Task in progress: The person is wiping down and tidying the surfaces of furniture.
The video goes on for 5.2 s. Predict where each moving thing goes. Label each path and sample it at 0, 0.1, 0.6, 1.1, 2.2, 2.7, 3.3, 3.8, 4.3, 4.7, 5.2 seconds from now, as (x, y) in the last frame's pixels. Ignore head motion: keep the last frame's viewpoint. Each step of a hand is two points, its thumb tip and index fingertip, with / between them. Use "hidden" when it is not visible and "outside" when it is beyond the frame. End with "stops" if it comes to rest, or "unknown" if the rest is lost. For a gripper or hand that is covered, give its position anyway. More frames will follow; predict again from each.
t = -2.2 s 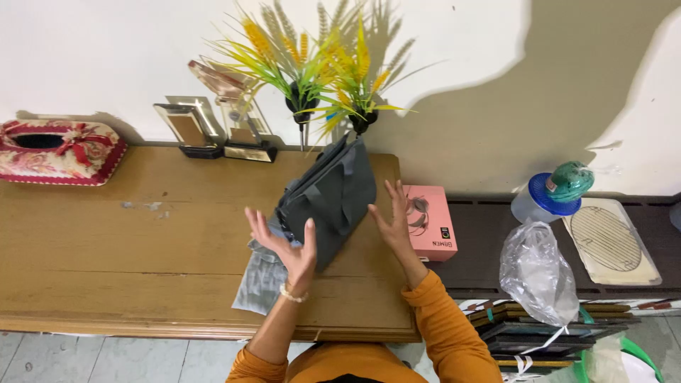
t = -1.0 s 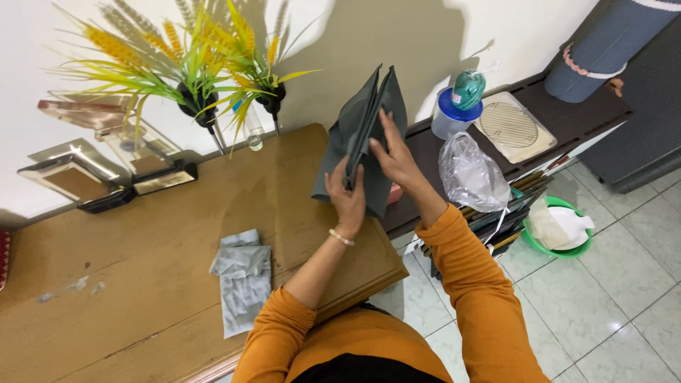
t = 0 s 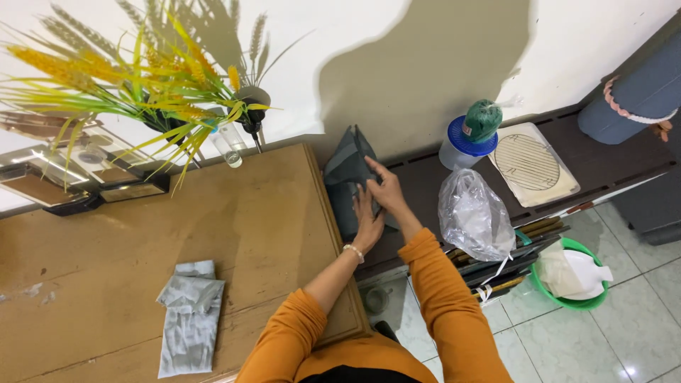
dark gray fabric bag: (352, 181) (351, 175) (355, 167) (354, 169) (341, 202) stops
gray wiping cloth: (190, 318) (190, 318) (190, 318) (190, 318) (259, 284) (282, 254) (293, 280) (289, 297) (294, 265) (296, 191) (291, 177)
left hand: (385, 206)/(371, 182) (381, 207)/(364, 182) (382, 204)/(351, 189) (379, 222)/(351, 199) (260, 285)/(240, 270) (255, 293)/(229, 279) (257, 287)/(231, 272) (257, 286)/(229, 271) (267, 297)/(238, 280) (277, 290)/(245, 275) (277, 299)/(246, 285)
right hand: (370, 179)/(366, 156) (364, 180)/(360, 159) (370, 174)/(379, 154) (389, 177)/(386, 163) (249, 300)/(245, 271) (275, 285)/(271, 259) (301, 309)/(290, 285) (299, 325)/(286, 303) (279, 268)/(266, 248) (278, 191)/(271, 170) (271, 173)/(268, 153)

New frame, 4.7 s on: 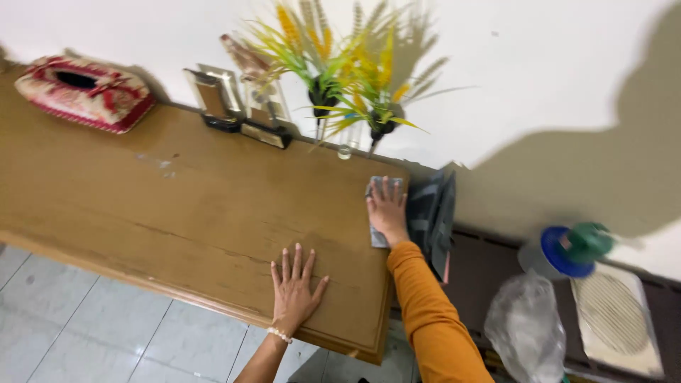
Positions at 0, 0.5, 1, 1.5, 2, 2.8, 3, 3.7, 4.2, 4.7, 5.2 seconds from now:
gray wiping cloth: (383, 209) (386, 194) (346, 239) (303, 296) (340, 325) (319, 342) (316, 349) outside outside outside outside
clear plastic bag: (527, 328) (527, 328) (527, 328) (527, 328) (527, 328) (527, 328) (527, 328) (527, 328) (507, 346) (494, 360) (487, 369)
left hand: (326, 277)/(310, 249) (322, 284)/(307, 257) (319, 293)/(296, 264) (305, 302)/(284, 267) (289, 304)/(276, 276) (275, 308)/(267, 281) (279, 305)/(270, 279) (337, 342)/(322, 311) (342, 343)/(326, 316) (459, 374)/(432, 328) (454, 380)/(450, 361)
right hand: (367, 200)/(371, 180) (370, 183)/(377, 165) (331, 235)/(335, 213) (285, 299)/(285, 271) (326, 312)/(338, 289) (302, 342)/(313, 322) (301, 361)/(308, 339) (468, 370)/(478, 363) (493, 367)/(504, 357) outside/(486, 368) outside

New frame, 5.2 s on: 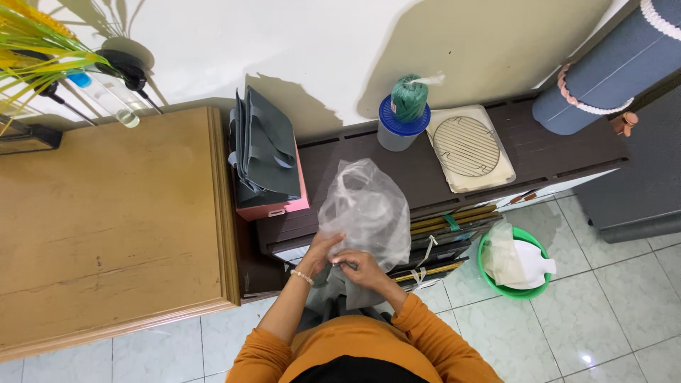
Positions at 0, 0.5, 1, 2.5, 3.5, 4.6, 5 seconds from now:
gray wiping cloth: (356, 290) (379, 270) hidden (330, 202) (309, 181) (308, 182) (320, 193)
clear plastic bag: (364, 213) (336, 246) (303, 283) (232, 292) (240, 265) (238, 263) (313, 232)
left hand: (343, 236)/(341, 224) (308, 253)/(311, 247) (306, 321)/(274, 261) (223, 259)/(211, 248) (227, 252)/(216, 236) (223, 250)/(213, 237) (308, 236)/(307, 221)
right hand: (342, 266)/(332, 258) (373, 238)/(391, 206) (301, 304)/(298, 287) (325, 191)/(325, 175) (303, 183)/(298, 170) (300, 187)/(302, 171) (322, 199)/(322, 184)

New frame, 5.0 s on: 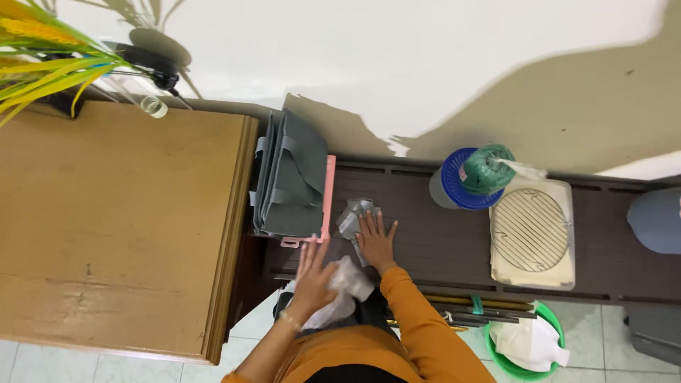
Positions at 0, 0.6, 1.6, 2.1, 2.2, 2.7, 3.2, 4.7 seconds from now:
gray wiping cloth: (356, 223) (382, 226) (376, 181) (414, 220) (424, 228) (441, 255) stops
clear plastic bag: (338, 293) (329, 276) (326, 277) (329, 279) (330, 280) (323, 282) (317, 282) (315, 282)
plastic container with blue lid: (464, 180) (464, 180) (464, 180) (464, 180) (464, 180) (464, 180) (446, 181) (361, 182)
green yarn ball in plastic wrap: (488, 169) (488, 169) (488, 169) (488, 169) (488, 169) (488, 169) (469, 167) (333, 165)
left hand: (331, 286)/(335, 271) (349, 253)/(347, 236) (346, 260)/(348, 239) (349, 258)/(348, 239) (349, 256)/(349, 238) (346, 260)/(347, 241) (346, 262)/(348, 243) (345, 262)/(342, 243)
right hand: (357, 232)/(361, 214) (376, 243)/(379, 222) (366, 190)/(365, 172) (404, 227)/(410, 210) (414, 239)/(421, 221) (477, 202)/(500, 202) (465, 192)/(463, 190) (336, 185)/(361, 148)

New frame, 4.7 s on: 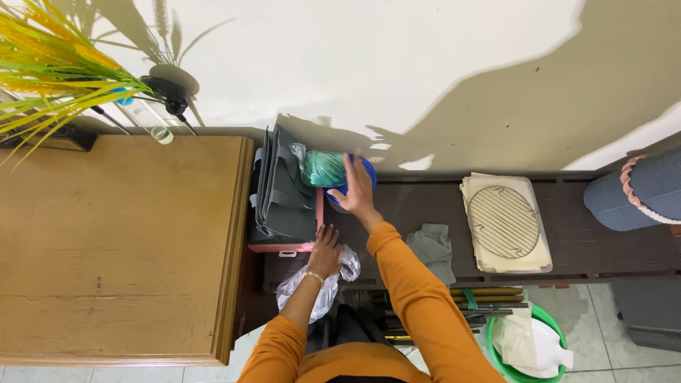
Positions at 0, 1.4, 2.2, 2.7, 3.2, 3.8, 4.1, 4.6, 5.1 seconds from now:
gray wiping cloth: (431, 251) (425, 249) (439, 239) (367, 236) (362, 256) (359, 262) (314, 267) (342, 270) (356, 264)
clear plastic bag: (314, 287) (314, 288) (315, 291) (315, 323) (309, 333) (287, 356) (285, 365) (290, 364) (290, 376)
green yarn ball in plastic wrap: (325, 168) (358, 148) stops
left hand: (341, 266)/(337, 248) (339, 266)/(339, 248) (340, 290)/(342, 271) (329, 318)/(333, 289) (320, 327)/(326, 300) (300, 349)/(303, 323) (296, 356)/(299, 329) (299, 357)/(302, 329) (300, 367)/(302, 337)
right hand: (328, 190)/(348, 153) (408, 249)/(422, 237) (420, 242)/(429, 228) (351, 238)/(359, 221) (346, 265)/(343, 248) (351, 269)/(354, 252) (313, 283)/(307, 261) (340, 279)/(328, 264) (346, 275)/(343, 256)

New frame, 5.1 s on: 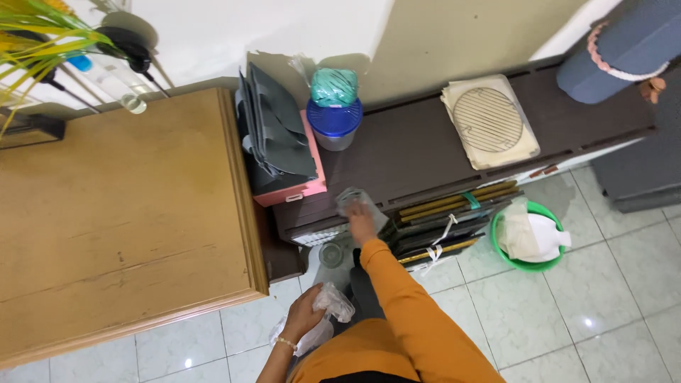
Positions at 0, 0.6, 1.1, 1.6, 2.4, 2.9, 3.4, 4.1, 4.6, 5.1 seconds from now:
gray wiping cloth: (360, 209) (376, 235) (482, 245) (523, 231) (461, 182) (459, 175) (450, 186) (467, 169) (464, 176) (441, 187)
clear plastic bag: (317, 318) (356, 307) (421, 299) (483, 295) (465, 239) (463, 223) (462, 232) (477, 220) (473, 224) (450, 232)
round wire rack: (487, 119) (487, 119) (487, 119) (487, 119) (487, 119) (487, 119) (487, 119) (516, 119) (514, 96) (426, 136)
left hand: (325, 308)/(322, 283) (364, 295)/(365, 273) (430, 284)/(425, 271) (474, 277)/(482, 247) (478, 205)/(449, 185) (464, 193)/(456, 188) (458, 202)/(452, 200) (474, 185)/(465, 184) (470, 193)/(462, 188) (447, 205)/(430, 196)
right hand: (351, 223)/(345, 206) (390, 233)/(387, 220) (495, 246)/(492, 232) (541, 224)/(534, 214) (474, 189)/(467, 181) (500, 156)/(501, 147) (513, 160)/(508, 154) (528, 140)/(531, 139) (558, 89)/(560, 89) (463, 138)/(459, 142)

